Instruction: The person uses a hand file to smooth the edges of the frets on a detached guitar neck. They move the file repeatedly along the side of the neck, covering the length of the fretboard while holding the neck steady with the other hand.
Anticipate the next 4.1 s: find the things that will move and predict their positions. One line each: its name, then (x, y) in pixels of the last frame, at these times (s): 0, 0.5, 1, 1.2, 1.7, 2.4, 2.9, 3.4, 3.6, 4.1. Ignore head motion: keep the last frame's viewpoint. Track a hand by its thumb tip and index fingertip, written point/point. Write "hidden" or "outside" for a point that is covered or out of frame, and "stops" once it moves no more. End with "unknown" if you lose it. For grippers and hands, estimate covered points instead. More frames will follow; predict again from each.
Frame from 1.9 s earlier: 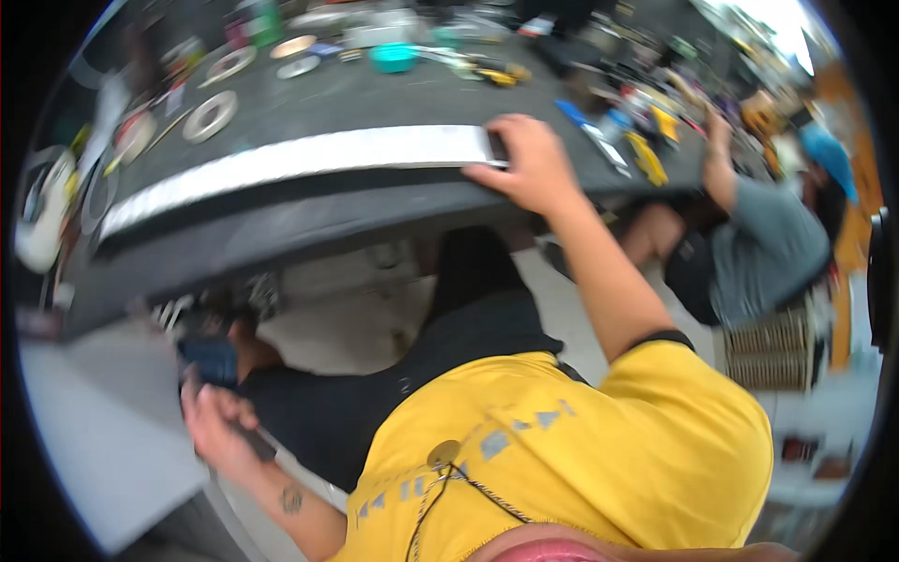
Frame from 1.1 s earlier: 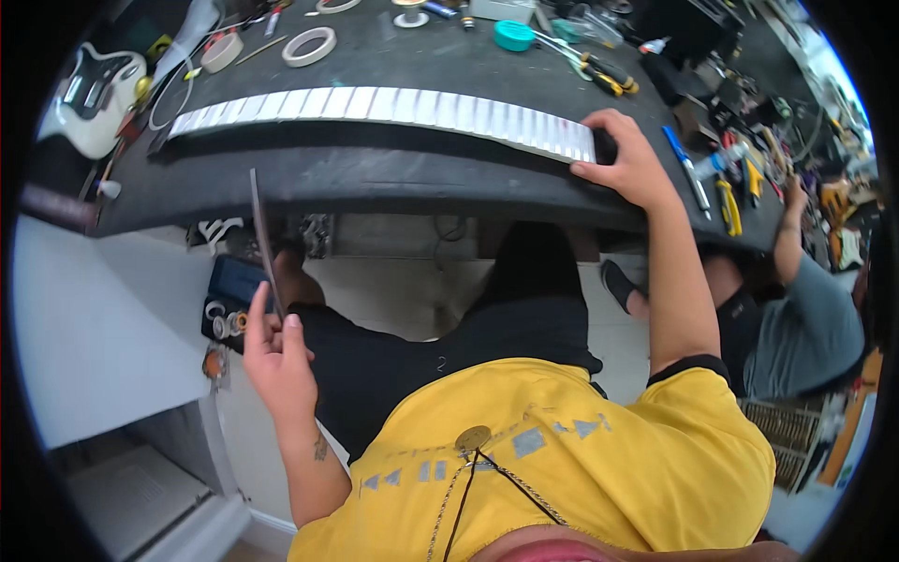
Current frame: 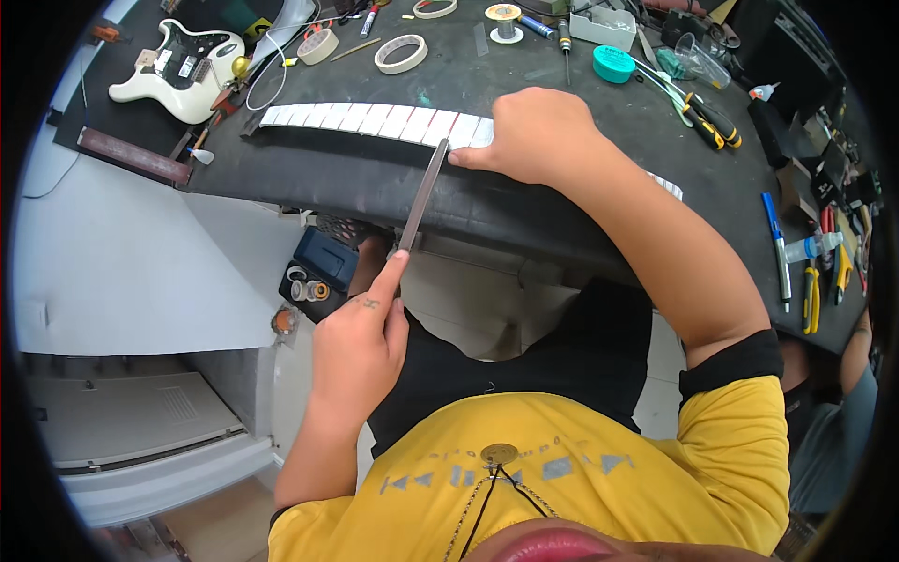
long metal hand file: (419, 208) (421, 206) (419, 200) (443, 128) (442, 133) (449, 131) (451, 119) (452, 115) (419, 214) (424, 207)
left hand: (394, 300)/(402, 246) (396, 280)/(406, 227) (396, 284)/(403, 230) (416, 194)/(426, 150) (413, 201)/(423, 154) (415, 198)/(425, 154) (427, 168)/(433, 129) (429, 165)/(438, 126) (393, 278)/(403, 227) (399, 286)/(404, 241)

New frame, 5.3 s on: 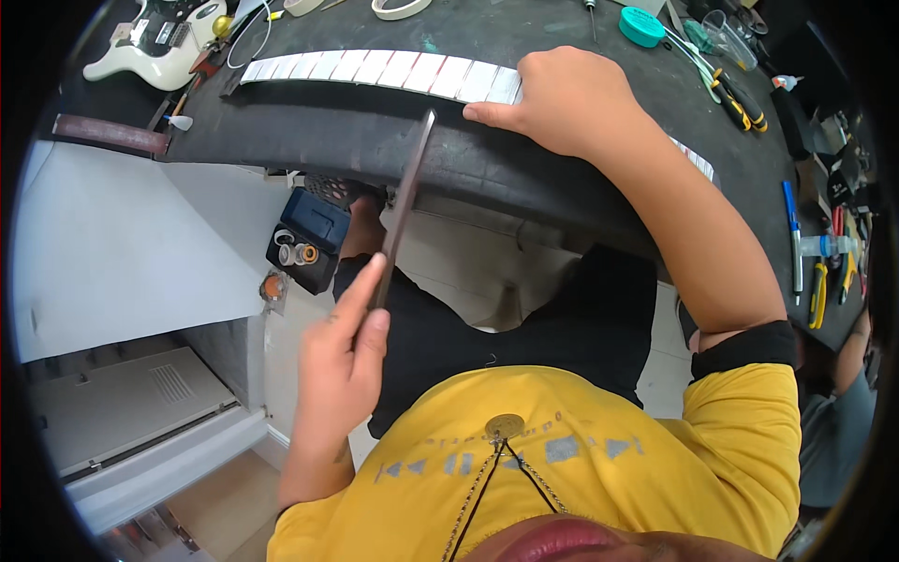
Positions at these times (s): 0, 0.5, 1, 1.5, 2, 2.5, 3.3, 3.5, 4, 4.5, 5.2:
long metal hand file: (406, 194) (448, 113) (445, 122) (438, 141) (432, 155) (429, 171) (471, 58) (448, 130) (460, 102) (468, 84) (461, 96)
left hand: (379, 305)/(384, 247) (422, 169)/(427, 123) (414, 198)/(423, 146) (406, 230)/(412, 178) (396, 253)/(403, 197) (387, 265)/(401, 209) (448, 104)/(456, 66) (415, 215)/(424, 159) (435, 166)/(442, 117) (444, 142)/(448, 101) (441, 152)/(442, 105)

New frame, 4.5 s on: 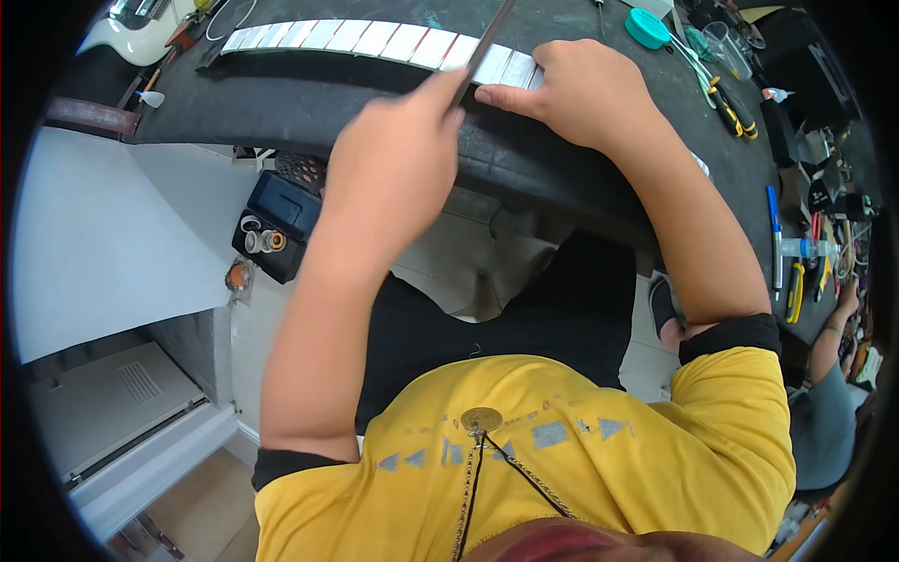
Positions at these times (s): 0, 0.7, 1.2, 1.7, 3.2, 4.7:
long metal hand file: (473, 65) (465, 77) (449, 103) (417, 186) (397, 122) (427, 141)
left hand: (443, 123)/(450, 81) (439, 134)/(443, 84) (419, 191)/(426, 134) (384, 293)/(387, 232) (372, 240)/(368, 168) (390, 243)/(404, 179)
right hand: (479, 101)/(549, 92) (480, 99)/(550, 92) (476, 99)/(549, 96) (473, 97)/(548, 93) (504, 108)/(571, 100) (471, 97)/(522, 81)

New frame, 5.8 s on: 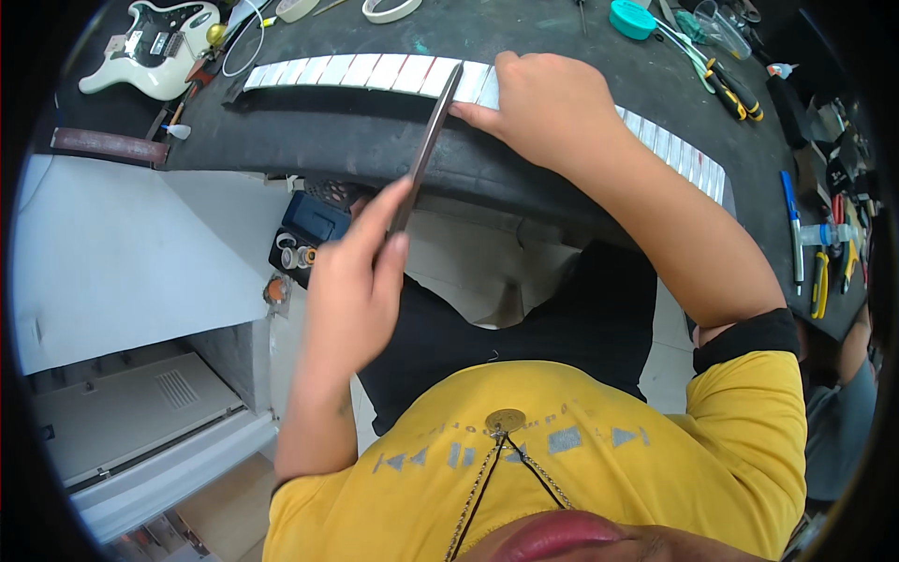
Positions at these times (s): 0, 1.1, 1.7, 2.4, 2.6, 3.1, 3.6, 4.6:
long metal hand file: (428, 140) (433, 121) (439, 79) (448, 68) (412, 185) (419, 147) (418, 168) (414, 167)
left hand: (398, 232)/(405, 173) (400, 216)/(409, 161) (413, 146)/(422, 97) (422, 124)/(429, 80) (382, 288)/(385, 232) (390, 234)/(390, 186) (386, 265)/(385, 216) (390, 250)/(389, 202)

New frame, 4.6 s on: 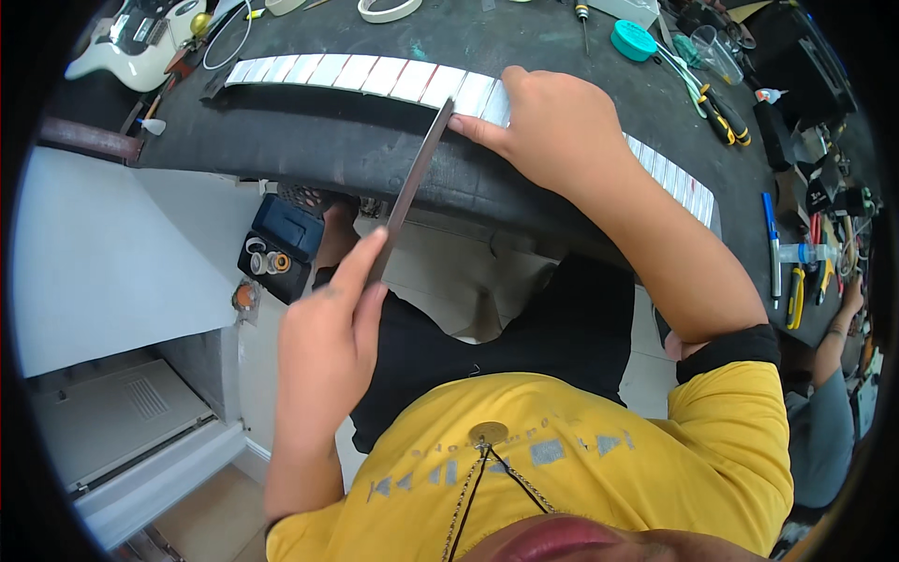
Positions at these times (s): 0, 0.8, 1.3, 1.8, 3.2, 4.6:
long metal hand file: (413, 177) (447, 77) (443, 98) (448, 96) (381, 188) (456, 86)
left hand: (382, 265)/(385, 214) (424, 127)/(431, 86) (415, 168)/(419, 121) (413, 170)/(423, 125) (354, 257)/(359, 211) (433, 145)/(438, 106)
right hand: (459, 123)/(523, 100) (451, 121)/(514, 96) (457, 122)/(516, 100) (456, 121)/(518, 99) (436, 135)/(492, 113) (455, 124)/(519, 100)

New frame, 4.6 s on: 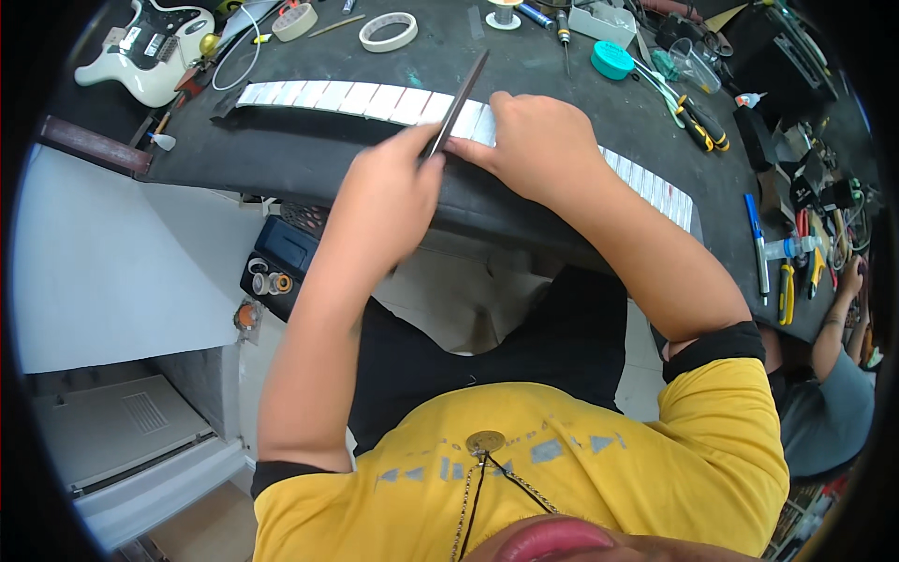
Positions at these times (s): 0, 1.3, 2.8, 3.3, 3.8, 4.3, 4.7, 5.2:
long metal hand file: (452, 115) (467, 299) (447, 313) (462, 311) (456, 316) (440, 323) stops
left hand: (432, 168)/(437, 133) (452, 315)/(459, 302) (436, 332)/(441, 316) (439, 332)/(442, 319) (440, 332)/(446, 319) (429, 337)/(434, 323) stops
right hand: (452, 149)/(511, 126) (491, 157)/(531, 127) (467, 160)/(506, 130) (472, 158)/(513, 131) (472, 156)/(511, 131) (456, 160)/(487, 134) stops

